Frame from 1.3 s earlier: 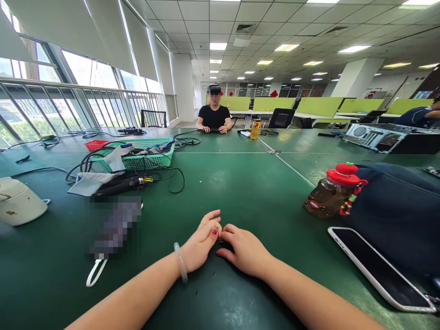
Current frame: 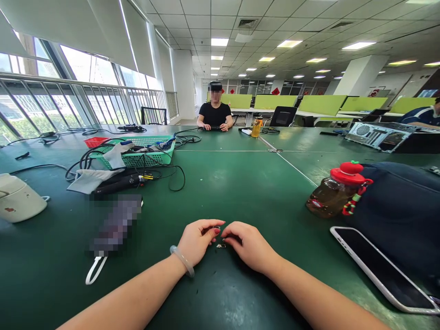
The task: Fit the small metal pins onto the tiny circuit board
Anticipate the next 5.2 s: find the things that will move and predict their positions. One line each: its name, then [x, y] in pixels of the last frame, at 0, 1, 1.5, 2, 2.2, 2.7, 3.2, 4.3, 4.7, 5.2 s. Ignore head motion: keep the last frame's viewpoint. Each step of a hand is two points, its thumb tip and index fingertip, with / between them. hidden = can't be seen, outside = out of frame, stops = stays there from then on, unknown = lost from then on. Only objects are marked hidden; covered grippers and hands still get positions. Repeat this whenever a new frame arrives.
tiny blue circuit board: [217, 229] [221, 234] [222, 238] [214, 236] [213, 235] [214, 228] [215, 230] [209, 225] [212, 227] [215, 229]
left hand: [219, 229]/[224, 224] [221, 242]/[230, 227] [222, 246]/[232, 227] [218, 240]/[228, 229] [216, 236]/[224, 234] [215, 231]/[222, 230] [216, 232]/[222, 229] [211, 228]/[215, 224] [214, 230]/[218, 225] [217, 234]/[221, 227]
right hand: [227, 239]/[222, 241] [226, 233]/[226, 238] [226, 240]/[228, 244] [227, 237]/[226, 244] [226, 246]/[223, 245] [220, 257]/[221, 248] [221, 253]/[221, 249] [222, 252]/[223, 250] [224, 244]/[223, 248] [225, 240]/[225, 245]

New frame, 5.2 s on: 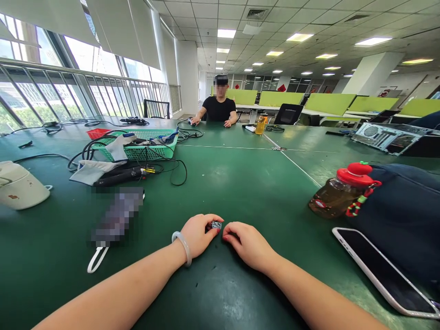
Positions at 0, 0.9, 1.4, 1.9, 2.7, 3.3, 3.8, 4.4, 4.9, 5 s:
small silver metal pin: hidden [221, 240] [221, 240] [221, 240] [221, 240] [221, 240] hidden hidden [228, 231] hidden
left hand: [218, 229]/[222, 222] [219, 228]/[223, 221] [219, 227]/[222, 221] [224, 238]/[227, 227] [224, 240]/[227, 229] [218, 232]/[220, 223] [217, 231]/[220, 222] [218, 230]/[219, 221] [222, 235]/[224, 226] [225, 239]/[227, 231]
right hand: [226, 235]/[225, 241] [231, 230]/[224, 231] [231, 241]/[230, 246] [230, 233]/[228, 239] [229, 233]/[224, 237] [223, 237]/[225, 241] [223, 236]/[224, 239] [225, 233]/[226, 238] [233, 227]/[230, 232] [232, 228]/[229, 233]

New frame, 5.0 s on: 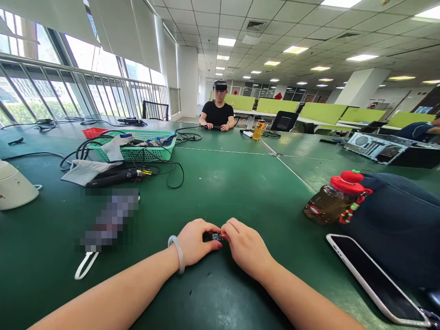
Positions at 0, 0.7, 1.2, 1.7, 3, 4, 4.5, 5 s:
tiny blue circuit board: [217, 237] [214, 232] [212, 226] [216, 233] [215, 233] [217, 232] [197, 217] [202, 221]
left hand: [221, 245]/[223, 236] [217, 237]/[220, 228] [214, 231]/[217, 223] [220, 241]/[221, 228] [220, 240]/[220, 229] [222, 236]/[225, 224] [197, 221]/[204, 212] unknown
right hand: [228, 233]/[225, 239] [217, 252]/[217, 250] [219, 245]/[216, 247] [225, 235]/[220, 235] [230, 235]/[231, 239] [222, 238]/[223, 235] [218, 245]/[220, 242] [225, 238]/[224, 240]

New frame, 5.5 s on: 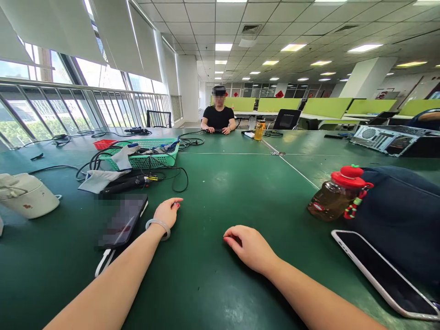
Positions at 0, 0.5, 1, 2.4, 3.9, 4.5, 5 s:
tiny blue circuit board: [211, 224] [217, 227] [218, 231] [220, 229] [223, 234] [224, 234] [218, 228]
left hand: [178, 203]/[183, 200] [221, 228]/[228, 225] [222, 232]/[228, 229] [223, 237]/[229, 228] [223, 241]/[230, 227] [224, 242]/[232, 228] [217, 233]/[223, 216]
right hand: [228, 238]/[226, 242] [225, 245]/[221, 235] [226, 244]/[225, 244] [227, 232]/[225, 232] [227, 236]/[225, 241] [227, 236]/[225, 240] [267, 238]/[278, 203]

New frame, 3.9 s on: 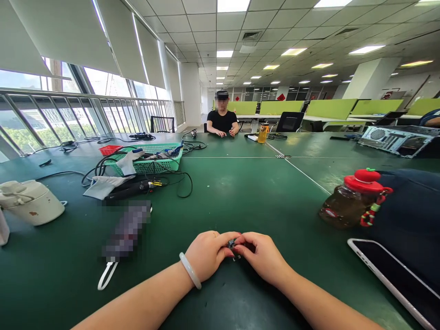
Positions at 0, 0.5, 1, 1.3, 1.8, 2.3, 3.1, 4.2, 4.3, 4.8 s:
tiny blue circuit board: [231, 244] [232, 244] [226, 237] [225, 237] [218, 239] [222, 234] [220, 232] [222, 233] [222, 232] [224, 236]
left hand: [231, 251]/[239, 236] [232, 253]/[240, 237] [225, 243]/[231, 224] [226, 242]/[232, 226] [219, 242]/[228, 236] [222, 237]/[230, 235] [219, 233]/[228, 228] [222, 236]/[228, 230] [222, 235]/[228, 230] [224, 239]/[229, 233]
right hand: [236, 247]/[233, 251] [236, 246]/[233, 250] [282, 252]/[293, 212] unknown

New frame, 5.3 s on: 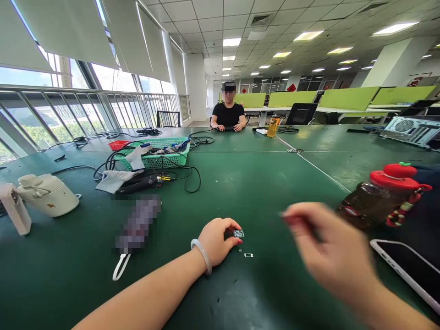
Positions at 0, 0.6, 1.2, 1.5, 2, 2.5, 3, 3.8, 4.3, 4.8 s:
left hand: [241, 241]/[240, 232] [245, 249]/[243, 237] [246, 251]/[244, 240] [245, 249]/[242, 239] [244, 249]/[243, 240] [242, 246]/[242, 239] [234, 233]/[234, 226] stops
right hand: [281, 228]/[273, 230] [254, 238]/[247, 245] [250, 241]/[245, 247] [249, 241]/[242, 243] [246, 241]/[250, 248] [245, 244]/[248, 251] [245, 247]/[245, 252] [241, 251]/[240, 256] [248, 247]/[248, 252] [249, 242]/[245, 248]

